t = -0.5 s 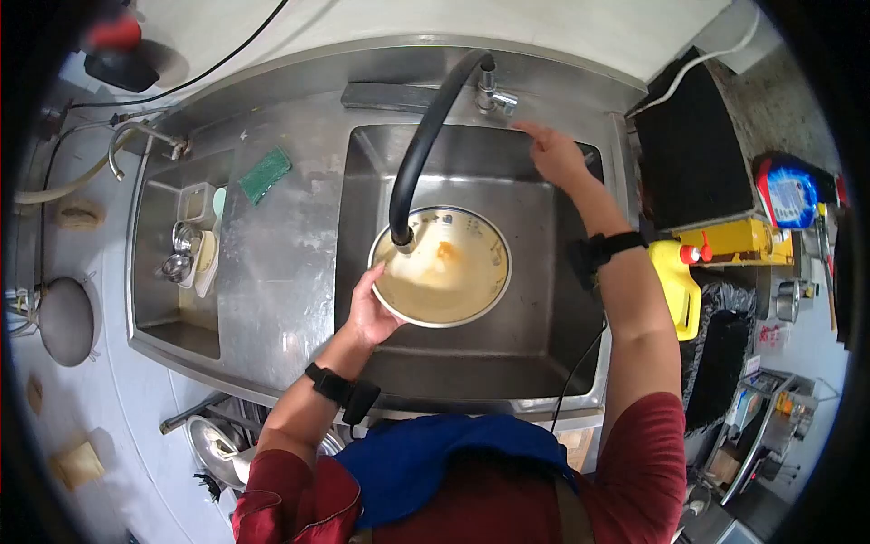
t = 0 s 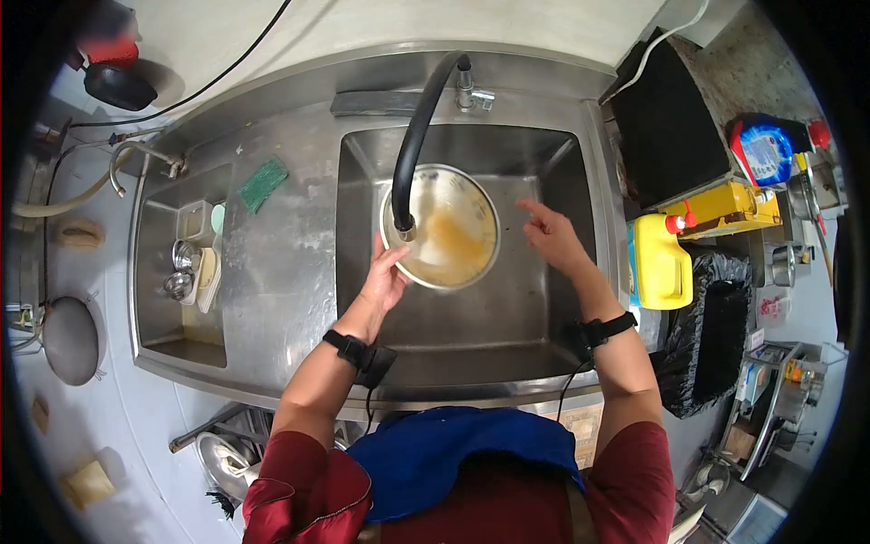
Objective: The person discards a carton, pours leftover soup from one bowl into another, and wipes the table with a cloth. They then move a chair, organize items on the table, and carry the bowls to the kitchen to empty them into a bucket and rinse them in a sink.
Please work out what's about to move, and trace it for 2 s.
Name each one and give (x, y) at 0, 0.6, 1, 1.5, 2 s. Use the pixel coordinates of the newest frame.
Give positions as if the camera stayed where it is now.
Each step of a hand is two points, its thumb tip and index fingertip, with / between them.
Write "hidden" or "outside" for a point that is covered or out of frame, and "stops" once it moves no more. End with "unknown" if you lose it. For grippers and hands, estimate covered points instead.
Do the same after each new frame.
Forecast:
white ceramic bowl with patterned rim: (439, 227) (390, 262) (461, 248) (376, 217) (173, 272)
left hand: (405, 248)/(405, 229) (346, 255)/(346, 245) (399, 232)/(436, 234) (382, 257)/(343, 202) (170, 291)/(157, 299)
right hand: (526, 229)/(518, 205) (535, 269)/(527, 247) (542, 271)/(535, 250) (520, 157)/(516, 147) (516, 71)/(516, 76)

